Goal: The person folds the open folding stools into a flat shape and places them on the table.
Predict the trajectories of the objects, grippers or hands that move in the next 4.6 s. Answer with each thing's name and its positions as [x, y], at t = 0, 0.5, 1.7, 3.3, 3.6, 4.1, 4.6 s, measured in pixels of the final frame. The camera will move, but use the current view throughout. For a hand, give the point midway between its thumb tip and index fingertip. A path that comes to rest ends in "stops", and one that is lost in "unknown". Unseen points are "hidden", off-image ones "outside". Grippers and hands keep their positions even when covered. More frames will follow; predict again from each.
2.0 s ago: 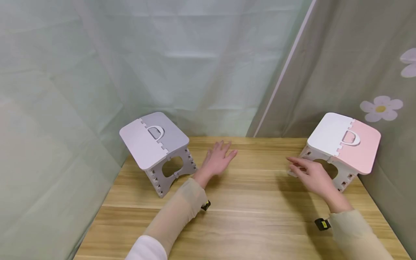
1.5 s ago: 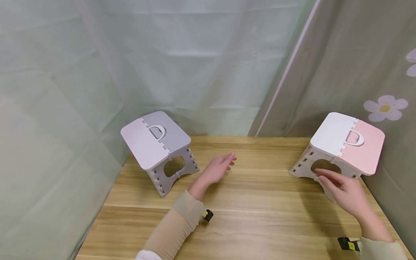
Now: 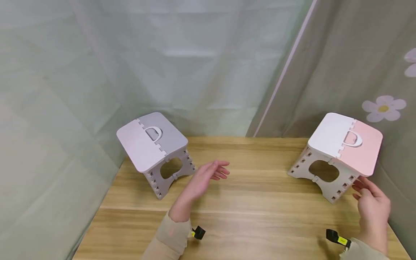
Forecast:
pink and white folding stool: [339, 151] [340, 151] [324, 148] [313, 148] [313, 148] [306, 149] [292, 149]
left hand: [217, 163] [220, 167] [226, 170] [232, 176] [232, 175] stops
right hand: [357, 181] [353, 181] [320, 173] [337, 166] [335, 162] [323, 165] [306, 166]

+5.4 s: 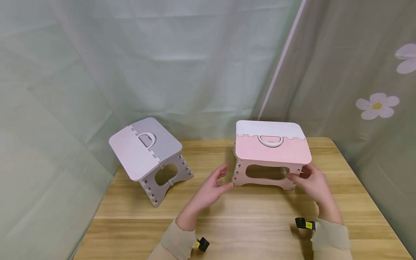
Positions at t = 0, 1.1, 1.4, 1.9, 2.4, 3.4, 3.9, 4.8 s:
pink and white folding stool: [271, 152] [259, 155] [258, 155] [251, 155] stops
left hand: [223, 173] [220, 175] [219, 175] [217, 179] [217, 182] stops
right hand: [284, 168] [270, 181] [268, 183] [264, 182] stops

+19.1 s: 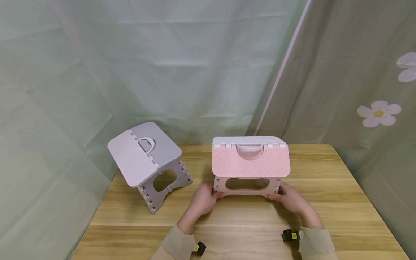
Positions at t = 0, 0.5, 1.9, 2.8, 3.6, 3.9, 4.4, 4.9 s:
left hand: [215, 193] [215, 192] [214, 187] [214, 185] [212, 189] [210, 182] [213, 183] [212, 185]
right hand: [261, 194] [261, 193] [260, 192] [260, 193] [261, 194] [265, 186] stops

